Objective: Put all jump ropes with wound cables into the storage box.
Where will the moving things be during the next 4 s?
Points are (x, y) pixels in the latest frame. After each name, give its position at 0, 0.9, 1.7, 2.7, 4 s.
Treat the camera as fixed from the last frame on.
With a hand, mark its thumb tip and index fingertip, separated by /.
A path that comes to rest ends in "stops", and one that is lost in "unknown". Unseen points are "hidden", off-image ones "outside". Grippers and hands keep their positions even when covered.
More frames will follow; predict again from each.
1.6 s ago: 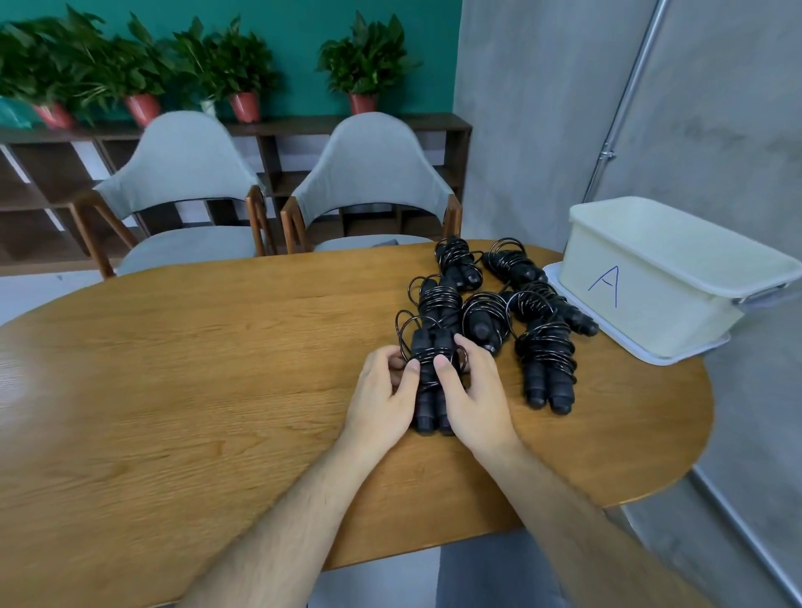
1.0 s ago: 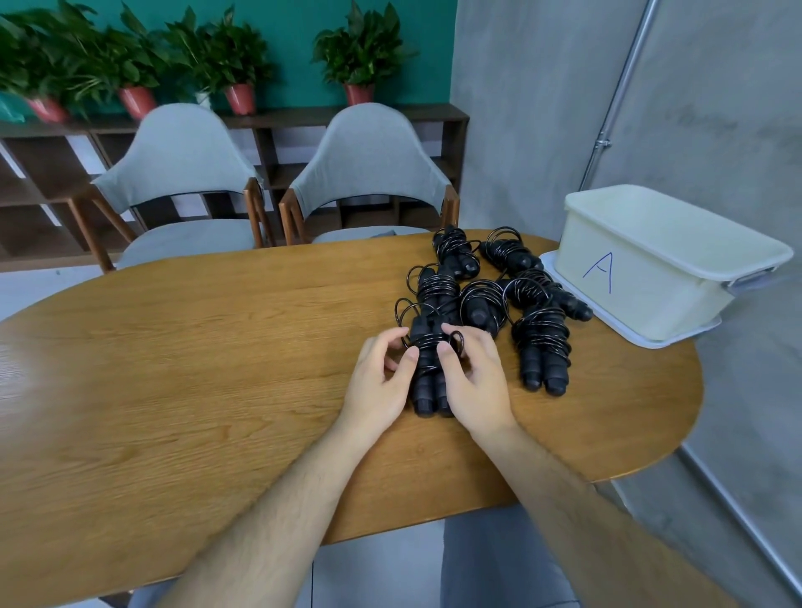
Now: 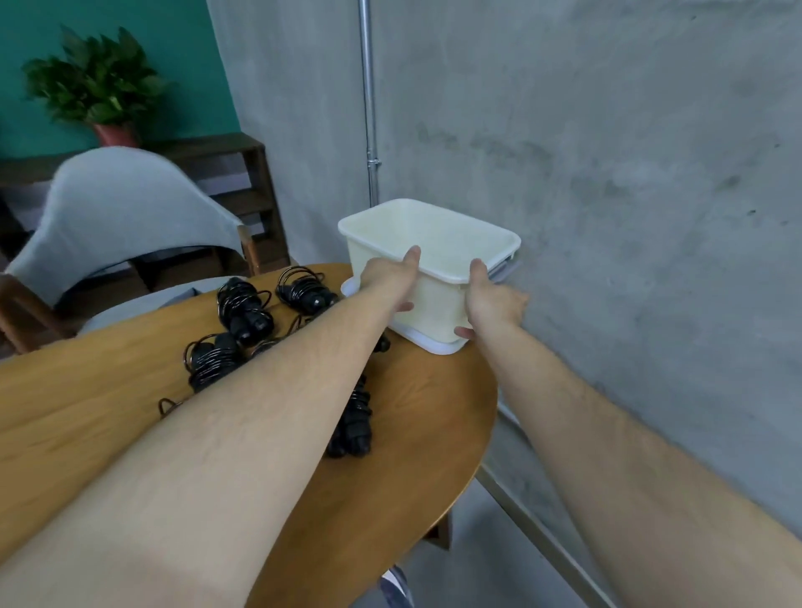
white storage box marked A: (429, 266) (167, 246) outside hidden hidden
black wound jump rope: (206, 488) (206, 488) (206, 488) (199, 495) outside
left hand: (413, 243)/(404, 268) (155, 279)/(162, 271) outside (154, 438)/(154, 414) outside
right hand: (476, 260)/(498, 295) (258, 275)/(280, 286) outside (189, 423)/(211, 410) outside

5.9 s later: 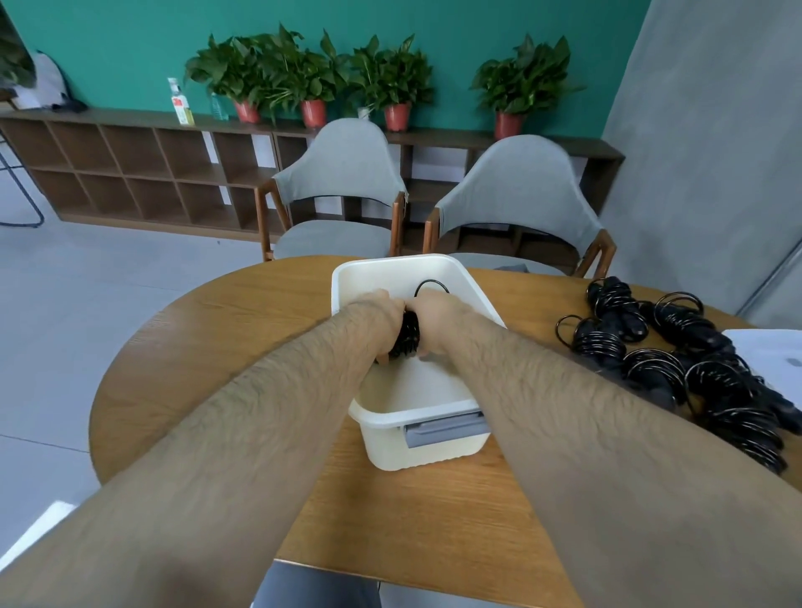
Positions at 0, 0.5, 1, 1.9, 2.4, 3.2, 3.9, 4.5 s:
black wound jump rope: (746, 432) (746, 432) (746, 432) (746, 432) (746, 432) outside (634, 310) (493, 377)

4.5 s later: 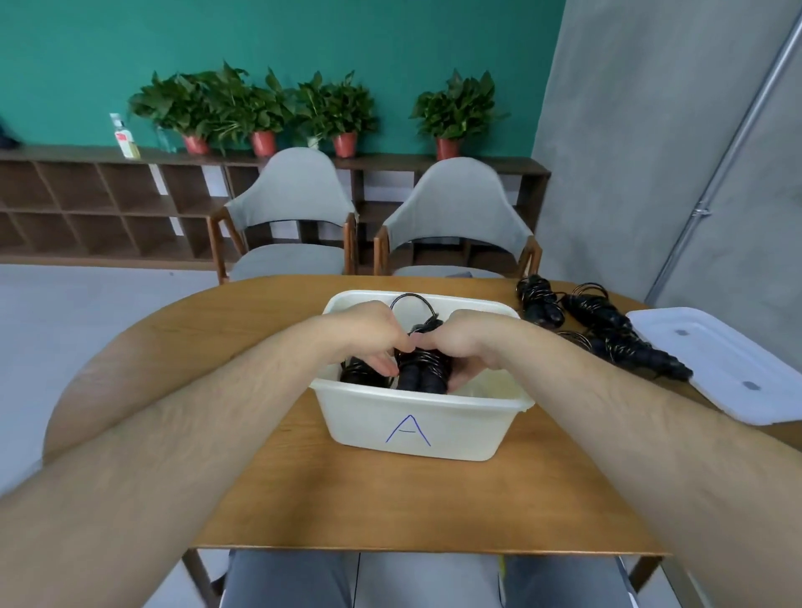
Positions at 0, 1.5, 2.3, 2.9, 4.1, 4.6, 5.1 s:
black wound jump rope: (424, 361) (416, 347) stops
black wound jump rope: (576, 342) hidden (581, 361) (606, 302) (466, 363) (468, 369) (459, 377)
left hand: (409, 349)/(398, 349) (461, 292)/(460, 307) (565, 361)/(560, 373) (611, 286)/(578, 282) (478, 359)/(449, 371) (479, 378)/(447, 382) (453, 394)/(435, 393)
right hand: (413, 341)/(429, 357) (480, 295)/(485, 313) (574, 350)/(589, 369) (597, 327)/(606, 311) (478, 366)/(475, 368) unknown

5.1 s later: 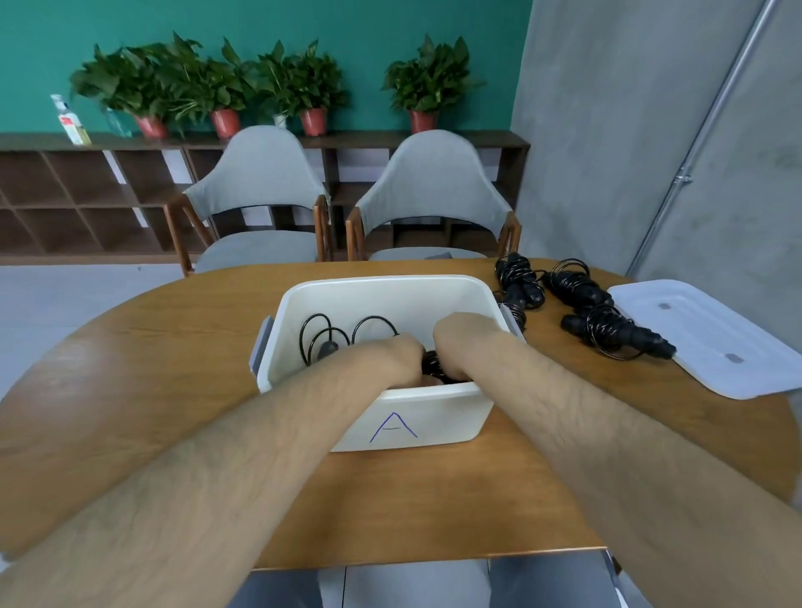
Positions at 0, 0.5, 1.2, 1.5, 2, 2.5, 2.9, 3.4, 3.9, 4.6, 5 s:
black wound jump rope: (436, 365) (411, 369) stops
black wound jump rope: (514, 311) (514, 311) (518, 315) (519, 317) (525, 323) (582, 292) (484, 259) (299, 337) (301, 349) (310, 356) (296, 351)
left hand: (430, 384)/(411, 383) (414, 389)/(393, 390) (544, 301)/(540, 302) (517, 333)/(500, 316) (522, 337)/(504, 325) (569, 302)/(553, 293) (474, 247)/(480, 255) (294, 316)/(282, 330) (280, 354)/(273, 360) (269, 337)/(273, 340) (383, 275)/(384, 294)
right hand: (459, 361)/(459, 364) (433, 360)/(433, 363) (559, 289)/(548, 301) (536, 336)/(538, 328) (542, 332)/(546, 327) (597, 293)/(613, 298) (504, 254)/(514, 227) (288, 316)/(318, 338) (294, 351)/(327, 356) (298, 348)/(335, 353) (408, 277)/(414, 303)

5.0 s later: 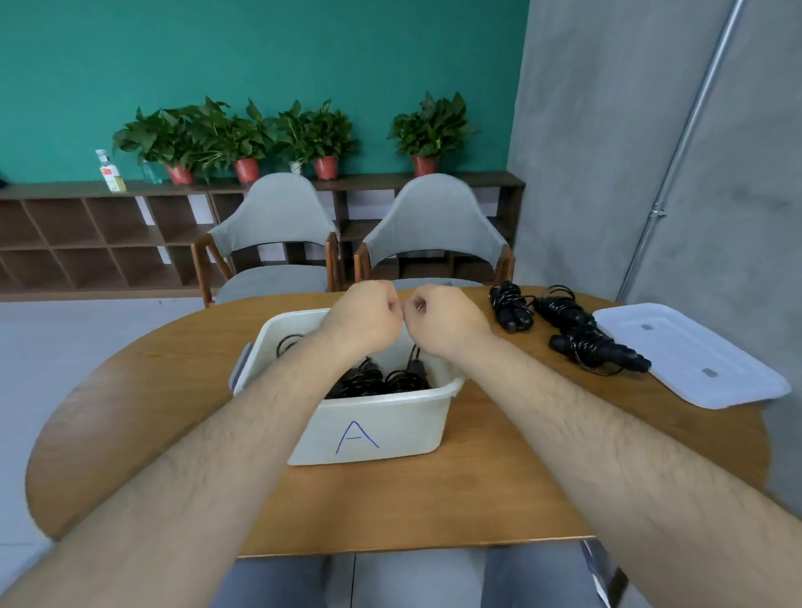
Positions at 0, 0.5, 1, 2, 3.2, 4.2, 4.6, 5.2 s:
black wound jump rope: (597, 351) (602, 348) (607, 346) (522, 266) (373, 353) (362, 360) (361, 358) (368, 356)
left hand: (390, 300)/(391, 316) (584, 331)/(580, 342) (606, 345)/(586, 323) (521, 244)/(510, 243) (353, 363)/(351, 338) (342, 359)/(339, 348) (358, 369)/(331, 352) (443, 297)/(440, 300)
right hand: (411, 302)/(416, 323) (604, 335)/(601, 348) (619, 346)/(626, 350) (549, 246)/(545, 252) (376, 343)/(379, 347) (362, 355)/(381, 364) (360, 352)/(387, 364) (460, 294)/(464, 312)

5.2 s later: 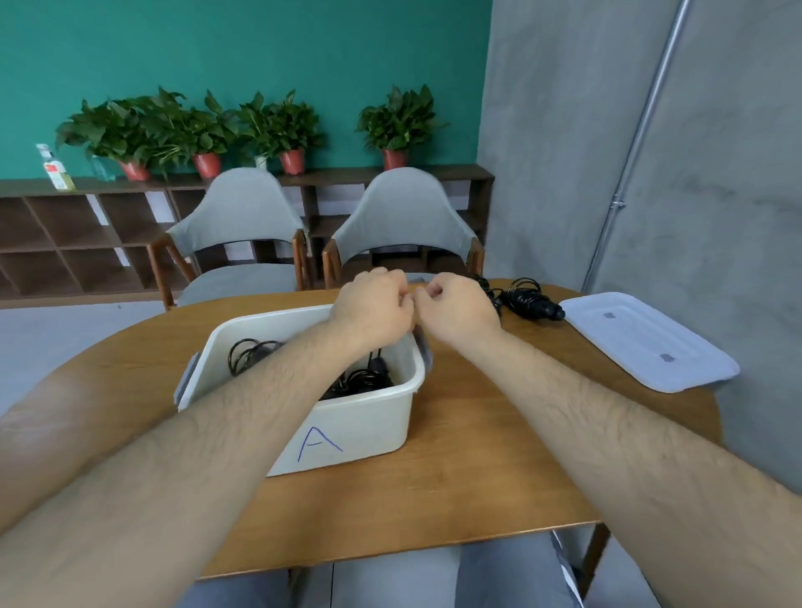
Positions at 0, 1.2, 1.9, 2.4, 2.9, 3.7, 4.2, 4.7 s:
black wound jump rope: (486, 293) (495, 319) (492, 350) (512, 282) (392, 292) (374, 341) (362, 348) (369, 355)
black wound jump rope: (531, 302) (533, 310) (552, 366) (543, 364) stops
left hand: (406, 292)/(404, 295) (516, 329)/(505, 297) (525, 380)/(513, 355) (533, 311)/(527, 253) (380, 296)/(373, 271) (374, 361)/(365, 341) (373, 367)/(368, 351) (377, 361)/(374, 349)
right hand: (423, 288)/(428, 306) (527, 332)/(531, 307) (543, 371)/(549, 346) (502, 272)/(512, 276) (390, 287)/(410, 255) (373, 349)/(376, 343) (382, 363)/(381, 341) (364, 365)/(386, 364)

